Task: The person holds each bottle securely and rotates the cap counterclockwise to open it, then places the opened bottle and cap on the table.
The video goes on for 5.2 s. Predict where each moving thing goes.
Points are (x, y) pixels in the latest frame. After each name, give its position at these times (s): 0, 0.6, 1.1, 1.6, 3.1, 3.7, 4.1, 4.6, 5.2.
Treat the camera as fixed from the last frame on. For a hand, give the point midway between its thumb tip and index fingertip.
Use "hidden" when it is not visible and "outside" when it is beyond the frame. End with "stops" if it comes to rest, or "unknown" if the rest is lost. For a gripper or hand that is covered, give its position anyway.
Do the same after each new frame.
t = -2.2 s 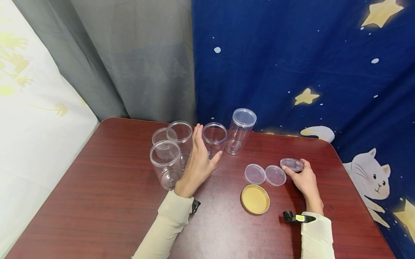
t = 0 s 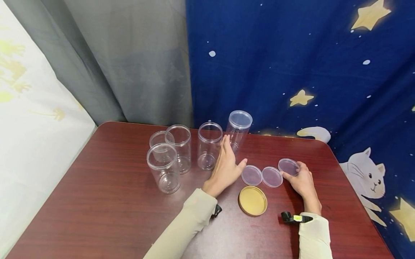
clear plastic jar: (236, 135) (236, 135) (236, 134) (236, 134) (239, 150) (242, 156) (246, 161) (248, 163) (248, 164)
clear plastic lid: (241, 119) (241, 119) (240, 119) (240, 120) (247, 135) (253, 145) (259, 152) (265, 158) (264, 159)
left hand: (233, 147) (230, 139) (230, 137) (231, 135) (235, 151) (237, 160) (239, 164) (240, 169) (241, 169)
right hand: (288, 168) (287, 169) (287, 170) (285, 171) (285, 171) (277, 155) (264, 151) (260, 154) (258, 155)

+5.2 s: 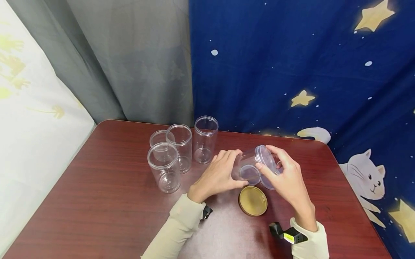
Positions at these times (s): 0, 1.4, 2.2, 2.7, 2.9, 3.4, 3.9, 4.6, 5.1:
clear plastic jar: (250, 164) (247, 170) (246, 177) (246, 170) (248, 166) (249, 165) (249, 166) (247, 168) (245, 168)
clear plastic lid: (266, 160) (268, 167) (267, 174) (266, 166) (266, 162) (267, 162) (266, 163) (266, 164) (265, 166)
left hand: (241, 169) (243, 174) (242, 180) (242, 174) (242, 169) (241, 168) (242, 169) stops
right hand: (259, 156) (259, 165) (257, 177) (258, 168) (259, 158) (260, 157) (260, 158) (258, 161) (256, 164)

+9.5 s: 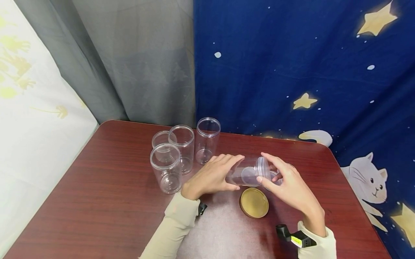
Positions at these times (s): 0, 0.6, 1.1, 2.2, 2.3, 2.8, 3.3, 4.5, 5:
clear plastic jar: (245, 171) (244, 172) (243, 172) (241, 164) (241, 164) (239, 163) (237, 162) (233, 163) (232, 162)
clear plastic lid: (263, 170) (262, 171) (263, 172) (268, 168) (267, 167) (268, 165) (269, 162) stops
left hand: (238, 173) (237, 174) (237, 174) (235, 167) (235, 167) (232, 166) (230, 165) (227, 165) (227, 163)
right hand: (257, 167) (256, 169) (256, 173) (262, 168) (261, 167) (263, 165) (266, 164) (264, 161) (265, 161)

